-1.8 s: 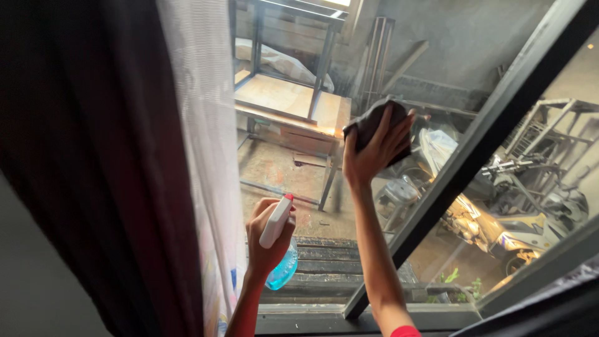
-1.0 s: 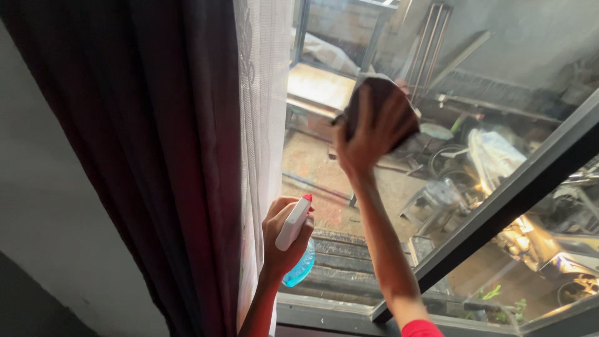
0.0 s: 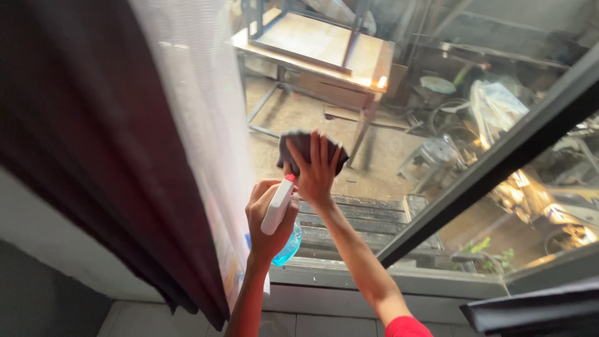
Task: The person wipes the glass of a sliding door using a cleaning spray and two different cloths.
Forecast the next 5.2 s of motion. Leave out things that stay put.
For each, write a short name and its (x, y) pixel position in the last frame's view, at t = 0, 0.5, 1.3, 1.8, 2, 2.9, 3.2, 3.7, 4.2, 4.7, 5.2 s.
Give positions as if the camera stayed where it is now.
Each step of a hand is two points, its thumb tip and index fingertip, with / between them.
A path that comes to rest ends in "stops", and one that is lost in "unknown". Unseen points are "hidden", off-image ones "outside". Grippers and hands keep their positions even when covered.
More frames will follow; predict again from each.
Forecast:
spray bottle of blue glass cleaner: (282, 226) (306, 229) (253, 188) (224, 171) (213, 173) (165, 193) (147, 194) (162, 194) (161, 193) (172, 195) (164, 189)
dark grey and yellow cloth: (313, 154) (420, 145) (291, 85) (295, 47) (263, 105) (325, 106) (312, 87) (269, 136) (252, 120) (284, 73) (256, 124)
sheer white curtain: (208, 131) (208, 131) (208, 131) (179, 109) (163, 120) (108, 157) (102, 155) (87, 151) (64, 141) (84, 140) (85, 130)
left hand: (293, 197)/(293, 190) (321, 198)/(321, 194) (267, 151)/(266, 144) (232, 131)/(227, 117) (222, 131)/(211, 111) (184, 155)/(175, 130) (156, 154)/(150, 125) (179, 162)/(177, 132) (178, 158)/(177, 133) (189, 160)/(188, 133) (178, 156)/(176, 129)
right hand: (291, 162)/(296, 142) (391, 145)/(428, 126) (267, 105)/(260, 74) (261, 66)/(264, 24) (243, 121)/(231, 89) (296, 120)/(297, 88) (278, 100)/(283, 61) (241, 144)/(240, 115) (215, 130)/(224, 116) (245, 86)/(254, 52) (228, 138)/(224, 115)

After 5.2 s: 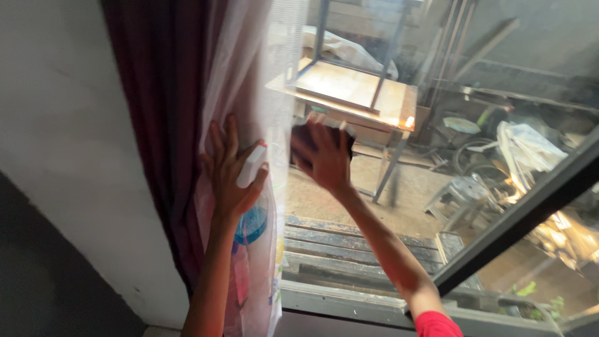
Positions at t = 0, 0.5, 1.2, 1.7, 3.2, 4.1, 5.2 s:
spray bottle of blue glass cleaner: (251, 197) (253, 197) (257, 197) (260, 199) (304, 218) (380, 243) (376, 310)
dark grey and yellow cloth: (321, 145) (373, 118) (385, 101) (362, 149) (442, 147) (420, 185) (407, 271)
sheer white curtain: (249, 136) (248, 136) (250, 136) (254, 139) (281, 149) (265, 181) (265, 181)
left hand: (264, 169)/(264, 147) (266, 167)/(267, 148) (268, 166)/(269, 148) (271, 166)/(272, 146) (322, 193)/(324, 172) (387, 226)/(388, 205) (401, 292)/(402, 280)
right hand: (295, 157)/(294, 138) (338, 117)/(357, 93) (348, 105)/(374, 81) (334, 145)/(353, 125) (412, 144)/(446, 126) (395, 191)/(396, 175) (422, 287)/(446, 280)

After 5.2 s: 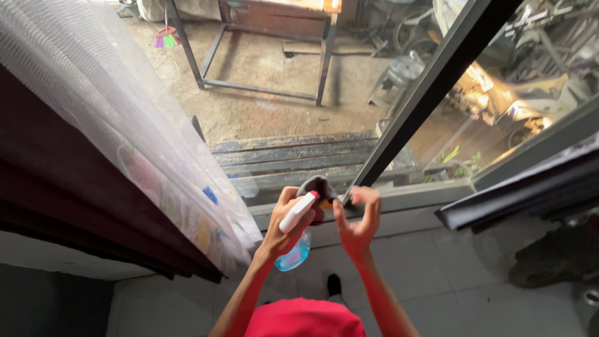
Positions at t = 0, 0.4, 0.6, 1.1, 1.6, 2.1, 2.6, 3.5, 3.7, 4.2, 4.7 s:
spray bottle of blue glass cleaner: (295, 234) (332, 209) (373, 199) (392, 196) (392, 181) (392, 161) (400, 136) (391, 157) (374, 183) (352, 187) (337, 186)
dark grey and yellow cloth: (318, 192) (331, 163) (357, 160) (351, 190) (343, 176) (338, 169) (331, 178) (323, 178) (330, 162) (324, 188) (333, 173)
left hand: (314, 213)/(315, 201) (355, 199)/(334, 164) (385, 212)/(354, 153) (356, 196)/(353, 175) (348, 185)/(338, 156) (342, 175)/(333, 146) (335, 180)/(326, 152) (320, 178)/(306, 163) (328, 173)/(328, 158) (355, 209)/(354, 183) (340, 200)/(338, 175)
right hand: (332, 203)/(350, 192) (324, 226)/(328, 200) (360, 191)/(367, 177) (384, 182)/(385, 169) (389, 162)/(389, 152) (397, 137)/(393, 131) (405, 108)/(398, 100) (391, 139)/(388, 133) (374, 164)/(365, 157) (337, 183)/(341, 165) (331, 192)/(335, 162)

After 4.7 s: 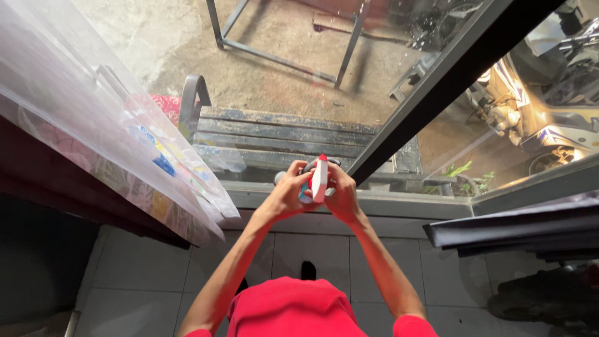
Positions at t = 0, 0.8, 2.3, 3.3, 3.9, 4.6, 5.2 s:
spray bottle of blue glass cleaner: (314, 185) (279, 181) (261, 178) (320, 188) (298, 164) (287, 155) (279, 157)
dark grey and yellow cloth: (314, 170) (341, 180) (332, 190) (371, 153) (396, 76) (414, 26) outside
left hand: (314, 200)/(319, 174) (296, 177)/(294, 167) (285, 168)/(282, 167) (347, 176)/(348, 160) (313, 150)/(313, 141) (302, 143)/(288, 87) (294, 147)/(290, 99)
right hand: (305, 190)/(317, 160) (349, 163)/(348, 158) (357, 169)/(357, 166) (375, 156)/(382, 150) (359, 71)/(414, 43) (348, 40)/outside outside

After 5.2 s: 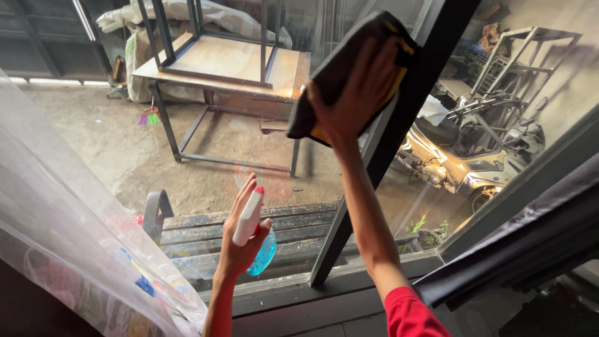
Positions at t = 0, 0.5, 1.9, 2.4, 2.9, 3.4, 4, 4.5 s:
spray bottle of blue glass cleaner: (256, 236) (241, 229) (238, 238) (234, 239) (202, 244) (187, 237) (218, 208) (233, 169)
dark grey and yellow cloth: (354, 82) (342, 91) (315, 131) (327, 155) (249, 96) (281, 107) (336, 89) (292, 88)
left hand: (267, 223)/(256, 183) (252, 219)/(249, 183) (255, 219)/(247, 194) (255, 219)/(246, 193) (226, 222)/(212, 194) (209, 213)/(197, 184) (238, 187)/(223, 157) (256, 139)/(244, 116)
right hand: (307, 86)/(368, 49) (296, 103)/(336, 55) (283, 135)/(310, 103) (305, 148)/(335, 126) (216, 98)/(227, 61) (244, 104)/(275, 71) (302, 78)/(342, 51) (254, 94)/(267, 51)

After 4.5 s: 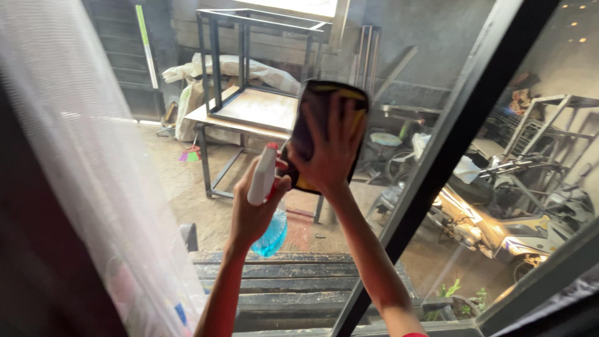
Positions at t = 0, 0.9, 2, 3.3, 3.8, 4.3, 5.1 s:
spray bottle of blue glass cleaner: (266, 206) (280, 206) (218, 217) (273, 233) (273, 238) (258, 253) (279, 258)
dark grey and yellow cloth: (327, 137) (386, 125) (283, 185) (349, 199) (344, 185) (349, 200) (346, 217)
left hand: (289, 180)/(281, 159) (306, 181)/(299, 151) (241, 188)/(234, 159) (295, 212)/(290, 185) (295, 220)/(290, 197) (280, 235)/(275, 211) (298, 242)/(294, 219)
right hand: (292, 140)/(307, 105) (353, 116)/(393, 84) (261, 189)/(265, 157) (332, 197)/(347, 175) (318, 186)/(336, 164) (326, 200)/(344, 179) (329, 216)/(342, 196)

